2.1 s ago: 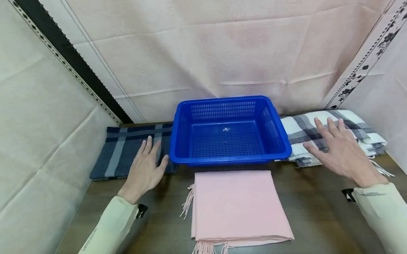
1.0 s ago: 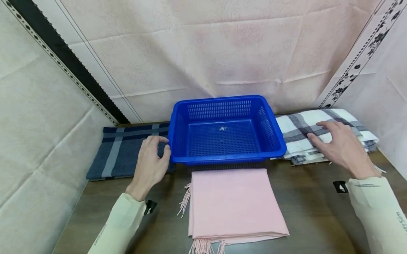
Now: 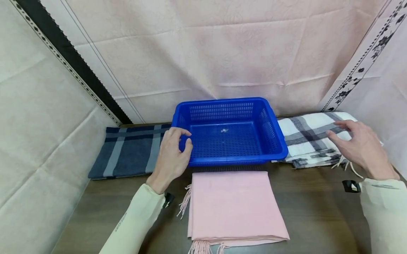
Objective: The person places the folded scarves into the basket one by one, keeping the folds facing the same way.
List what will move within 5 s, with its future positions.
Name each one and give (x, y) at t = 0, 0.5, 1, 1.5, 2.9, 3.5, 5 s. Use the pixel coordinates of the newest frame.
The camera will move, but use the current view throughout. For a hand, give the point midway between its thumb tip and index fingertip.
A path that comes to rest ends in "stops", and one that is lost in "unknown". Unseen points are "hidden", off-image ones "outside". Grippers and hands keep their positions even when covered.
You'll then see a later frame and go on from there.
left hand: (189, 137) (202, 137) (211, 136) (226, 137) (264, 137) (280, 139) (313, 143)
right hand: (330, 127) (334, 128) (335, 128) (342, 127) (359, 126) (365, 125) (364, 123)

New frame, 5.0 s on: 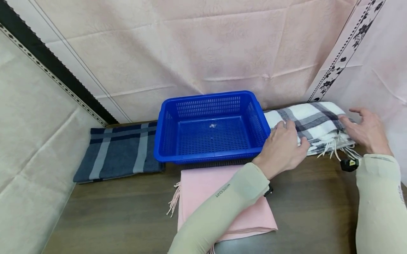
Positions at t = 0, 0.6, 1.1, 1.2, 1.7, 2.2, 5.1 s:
white and gray plaid scarf: (307, 128) (307, 128) (307, 128) (307, 128) (307, 128) (308, 128) (316, 130)
left hand: (297, 134) (304, 135) (300, 133) (299, 133) (295, 140) (279, 138) (275, 129)
right hand: (347, 111) (344, 111) (342, 114) (342, 114) (348, 117) (347, 125) (361, 126)

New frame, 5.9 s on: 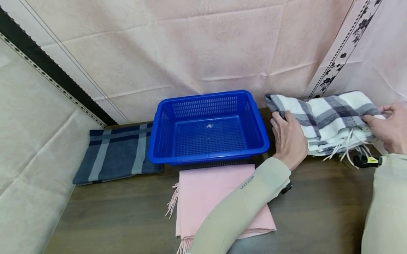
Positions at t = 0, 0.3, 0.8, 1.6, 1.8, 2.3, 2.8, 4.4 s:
white and gray plaid scarf: (324, 122) (325, 120) (325, 116) (324, 113) (323, 113) (321, 113) (318, 111) (303, 109)
left hand: (294, 123) (292, 122) (289, 119) (282, 113) (280, 111) (276, 109) (271, 108) (252, 107)
right hand: (368, 114) (370, 111) (371, 108) (374, 104) (374, 103) (373, 102) (372, 101) (358, 99)

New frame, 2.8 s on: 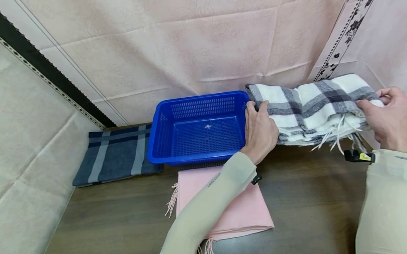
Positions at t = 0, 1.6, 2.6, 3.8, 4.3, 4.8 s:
white and gray plaid scarf: (312, 110) (298, 108) (301, 106) (299, 107) (298, 107) (290, 109)
left hand: (267, 107) (248, 107) (248, 108) (247, 108) (246, 108) (240, 110)
right hand: (364, 99) (350, 97) (351, 95) (349, 97) (348, 97) (339, 100)

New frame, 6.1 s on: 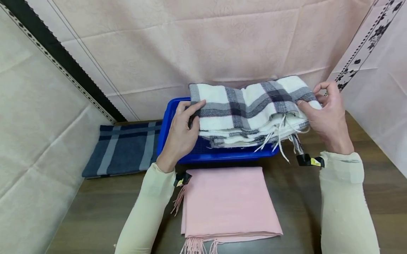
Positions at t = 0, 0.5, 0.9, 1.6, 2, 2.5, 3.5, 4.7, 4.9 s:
white and gray plaid scarf: (251, 112) (245, 113) (239, 114) (233, 112) (230, 113) (227, 114) (222, 121) (221, 125) (221, 126)
left hand: (201, 109) (195, 114) (189, 116) (183, 115) (178, 116) (175, 116) (172, 121) (174, 127) (175, 127)
right hand: (303, 97) (290, 96) (285, 98) (280, 99) (278, 100) (275, 102) (263, 110) (259, 118) (258, 119)

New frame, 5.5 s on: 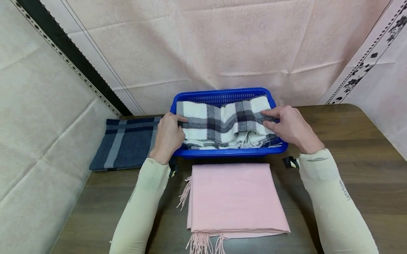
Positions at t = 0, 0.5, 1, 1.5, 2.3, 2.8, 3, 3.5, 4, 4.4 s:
left hand: (182, 123) (182, 123) (183, 125) (184, 126) (184, 125) (198, 122) (202, 123) (204, 126) stops
right hand: (261, 118) (259, 118) (257, 119) (257, 119) (258, 124) (251, 124) (240, 123) (235, 125) stops

